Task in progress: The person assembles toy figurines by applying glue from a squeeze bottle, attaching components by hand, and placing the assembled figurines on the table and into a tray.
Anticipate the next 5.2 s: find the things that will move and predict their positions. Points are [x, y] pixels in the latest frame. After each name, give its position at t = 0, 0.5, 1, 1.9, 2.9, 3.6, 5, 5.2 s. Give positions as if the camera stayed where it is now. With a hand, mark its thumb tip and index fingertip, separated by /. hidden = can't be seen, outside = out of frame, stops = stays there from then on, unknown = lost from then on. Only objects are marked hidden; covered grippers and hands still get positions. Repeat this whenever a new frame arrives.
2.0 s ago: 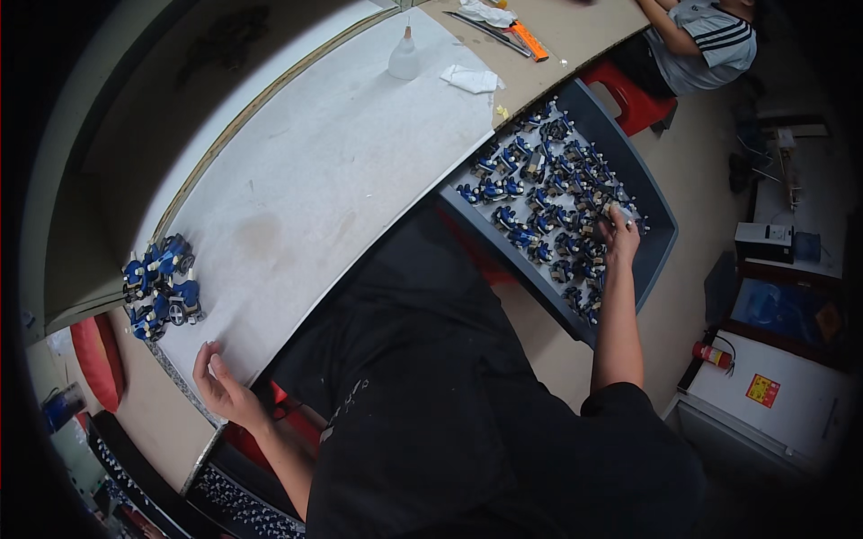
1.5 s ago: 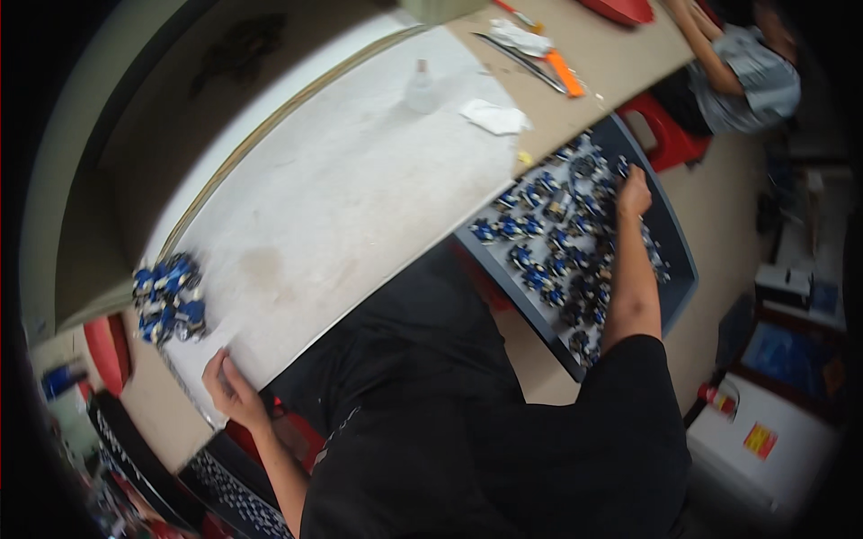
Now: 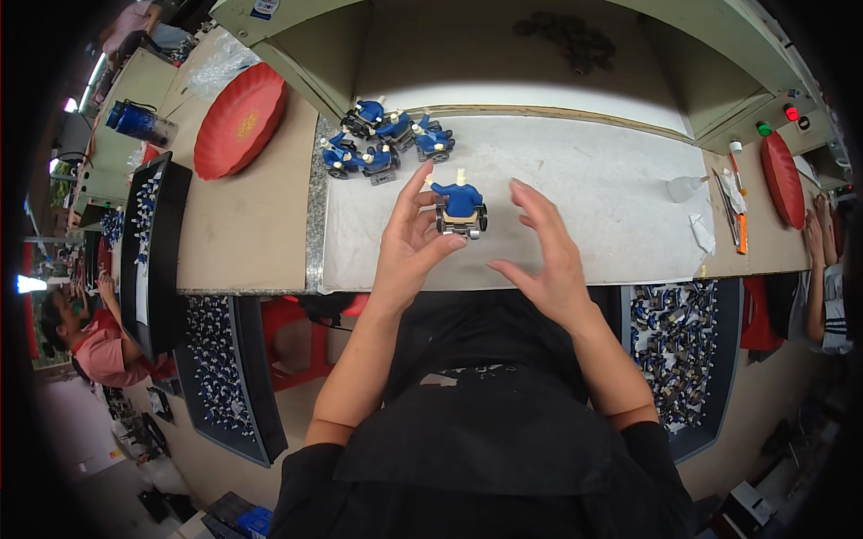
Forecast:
blue wheelchair figurine: [460, 206] [480, 212] [466, 210] [466, 211] [477, 208] [482, 201] [471, 212] [467, 211]
blue wheelchair figurine: [379, 162] [379, 162] [379, 162] [377, 183] [419, 207] [426, 211] [390, 177] [390, 177]
translucent glue squeeze bottle: [684, 189] [684, 189] [691, 188] [655, 194] [655, 194] [655, 194] [663, 212] [621, 241]
left hand: [468, 243]/[430, 165] [489, 248]/[456, 180] [469, 238]/[449, 186] [371, 182]/[368, 169] [426, 246]/[416, 174] [427, 242]/[428, 184] [468, 246]/[450, 190] [464, 245]/[445, 193]
right hand: [503, 258]/[518, 192] [623, 225]/[647, 187] [681, 187]/[701, 176] [596, 224]/[619, 195] [489, 204]/[479, 197] [490, 216]/[489, 186] [654, 218]/[669, 201] [615, 250]/[631, 232]

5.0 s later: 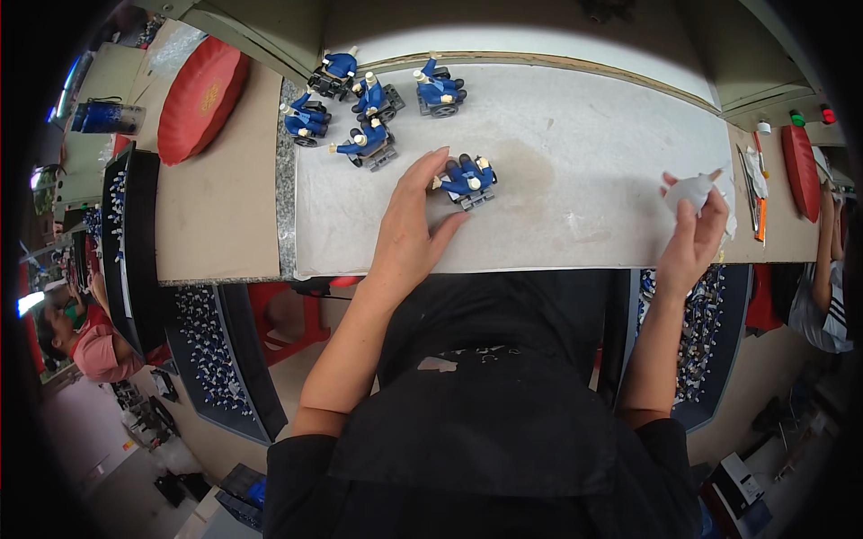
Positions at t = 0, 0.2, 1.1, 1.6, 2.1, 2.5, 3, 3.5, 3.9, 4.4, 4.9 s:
blue wheelchair figurine: [467, 181] [461, 180] [467, 181] [467, 182] [467, 182] [467, 182] [463, 180] [463, 178] [463, 177] [477, 181] [484, 182]
translucent glue squeeze bottle: [690, 194] [643, 224] [543, 241] [539, 243] [542, 241] [539, 244] [542, 246] [540, 248] [549, 241] [696, 161] [695, 160]
right hand: [678, 197]/[695, 179] [633, 231]/[652, 211] [521, 255]/[551, 231] [516, 255]/[547, 232] [519, 251]/[550, 228] [517, 255]/[546, 232] [521, 258]/[549, 234] [518, 260]/[546, 235] [526, 254]/[555, 230] [683, 163]/[711, 156] outside

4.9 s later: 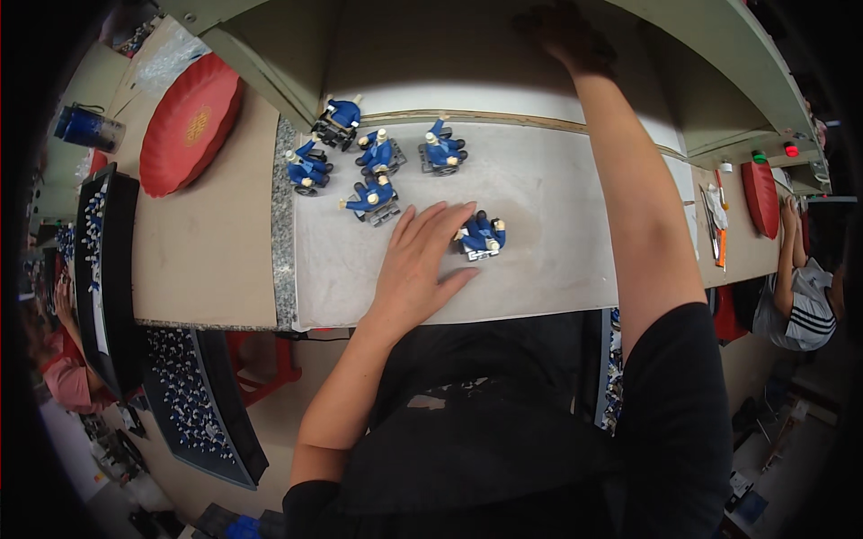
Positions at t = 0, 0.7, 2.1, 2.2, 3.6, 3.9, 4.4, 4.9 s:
blue wheelchair figurine: [480, 236] [482, 227] [479, 227] [479, 228] [517, 300] [517, 306] [510, 318] [496, 321]
gray and tan toy backrest piece: hidden [521, 247] [490, 249] [489, 250] [511, 282] [512, 289] [505, 300] [500, 307]
left hand: [466, 268]/[469, 208] [472, 252]/[471, 193] [475, 249]/[477, 199] [475, 250]/[477, 200] [517, 284]/[519, 248] [519, 296]/[521, 257] [514, 305]/[513, 273] [486, 345]/[499, 284]
right hand: [530, 17]/[552, 12] [543, 245]/[542, 236] [501, 251]/[502, 247] [503, 248]/[501, 243] [508, 314]/[522, 265] [511, 326]/[517, 271] [505, 335]/[513, 282] [495, 339]/[521, 282]

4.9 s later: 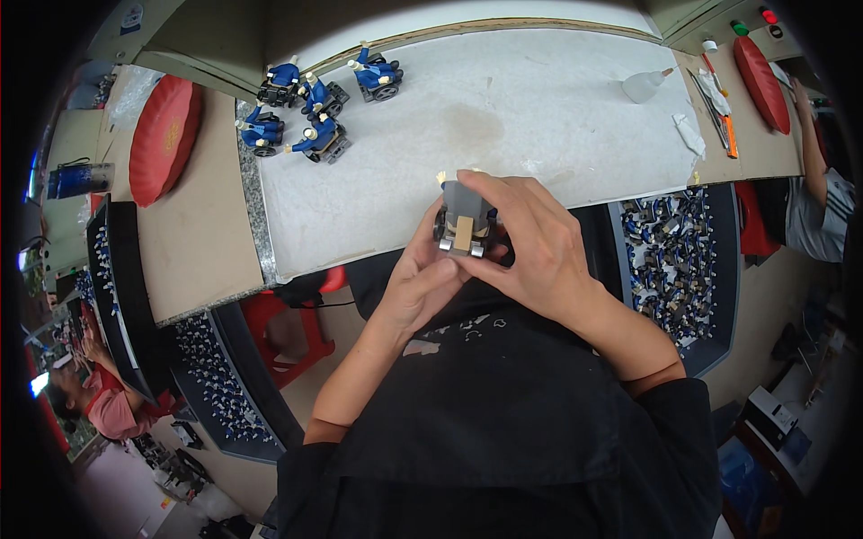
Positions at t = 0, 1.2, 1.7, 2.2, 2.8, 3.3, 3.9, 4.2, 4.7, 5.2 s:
blue wheelchair figurine: [462, 229] [493, 338] [494, 349] [490, 333] [480, 293] [473, 285] [455, 265] [457, 263] [433, 235] [458, 208]
gray and tan toy backrest piece: [464, 213] [511, 328] [515, 342] [510, 319] [494, 277] [486, 266] [473, 252] [475, 250] [437, 218] [474, 193]
white folded tissue: [689, 133] [689, 133] [689, 133] [689, 133] [689, 133] [689, 133] [689, 133] [689, 133] [680, 131] [465, 243]
left hand: [452, 256]/[467, 193] [493, 369]/[506, 307] [494, 383]/[513, 324] [493, 370]/[509, 302] [480, 319]/[487, 263] [466, 296]/[479, 253] [454, 307]/[462, 225] [452, 302]/[460, 219] [430, 258]/[400, 189] [461, 245]/[440, 175]
right hand: [470, 252]/[471, 176] [497, 350]/[507, 338] [501, 362]/[518, 342] [496, 351]/[523, 312] [484, 306]/[497, 289] [470, 289]/[479, 286] [460, 279]/[465, 251] [458, 277]/[466, 247] [669, 137]/[674, 119] [507, 253]/[492, 236]

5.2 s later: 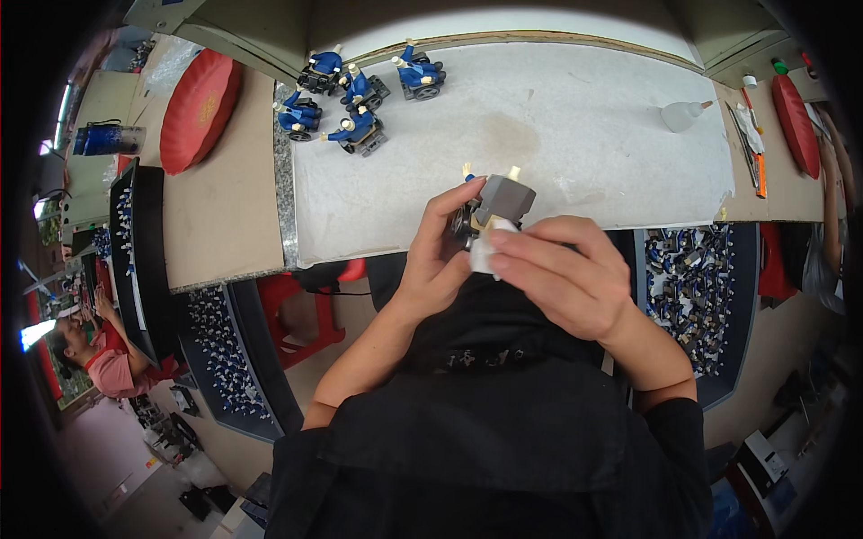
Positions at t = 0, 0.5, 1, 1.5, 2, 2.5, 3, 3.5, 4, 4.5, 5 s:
blue wheelchair figurine: [485, 216] [484, 231] [516, 354] [578, 349] [640, 361] hidden hidden hidden hidden hidden hidden
blue wheelchair figurine: [419, 75] [419, 75] [419, 75] [419, 75] [419, 75] [424, 80] [476, 113] [469, 108] [471, 107] [479, 113] [481, 115]
translucent glue squeeze bottle: [681, 116] [681, 116] [681, 116] [681, 116] [681, 116] [681, 116] [681, 121] [627, 162] [605, 166] [556, 169] [551, 171]
gray and tan toy backrest piece: [503, 202] [498, 215] [532, 352] [585, 355] hidden hidden hidden hidden hidden hidden hidden
white folded tissue: [488, 251] [614, 130] stops
left hand: [484, 253]/[472, 181] [474, 270]/[470, 187] [487, 385]/[527, 337] [543, 377]/[592, 342] [504, 262]/[516, 222] [395, 80]/[411, 46] [468, 139]/[454, 96] [475, 140]/[440, 86] [476, 141]/[437, 78] [481, 147]/[453, 80] [483, 149]/[461, 82]
right hand: [529, 266]/[516, 248] [599, 202]/[602, 158] [528, 379]/[546, 336] [581, 366]/[594, 336] [627, 364]/[641, 356] [701, 226]/[713, 206] [672, 125]/[685, 113] [623, 171]/[648, 154] [592, 177]/[614, 157] [535, 183]/[566, 159] [529, 184]/[560, 163]

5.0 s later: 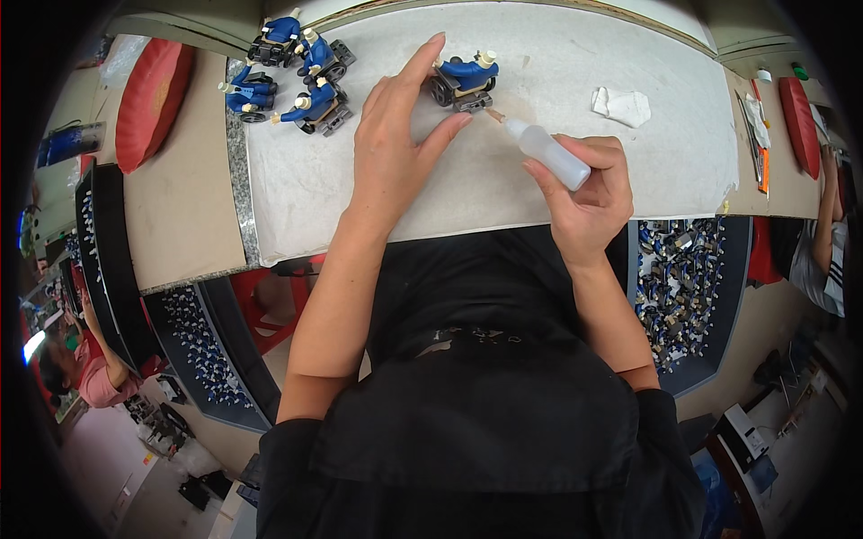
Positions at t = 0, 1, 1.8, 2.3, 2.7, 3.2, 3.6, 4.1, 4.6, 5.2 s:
blue wheelchair figurine: [464, 82] [462, 82] [463, 84] [461, 84] [461, 81] [459, 94] [456, 109] [460, 100] [463, 93] [460, 90]
translucent glue squeeze bottle: [552, 155] [557, 156] [554, 161] [563, 159] [569, 158] [706, 126] [704, 127] [702, 129] stops
gray and tan toy backrest piece: hidden hidden hidden hidden hidden hidden hidden outside [469, 120] [463, 117]
left hand: [467, 121]/[441, 43] [465, 121]/[446, 45] [462, 122]/[449, 49] [462, 122]/[448, 47] [465, 118]/[443, 40] [450, 135]/[444, 45] [450, 145]/[436, 63] [453, 138]/[441, 57] [459, 134]/[447, 55] [458, 130]/[445, 53]

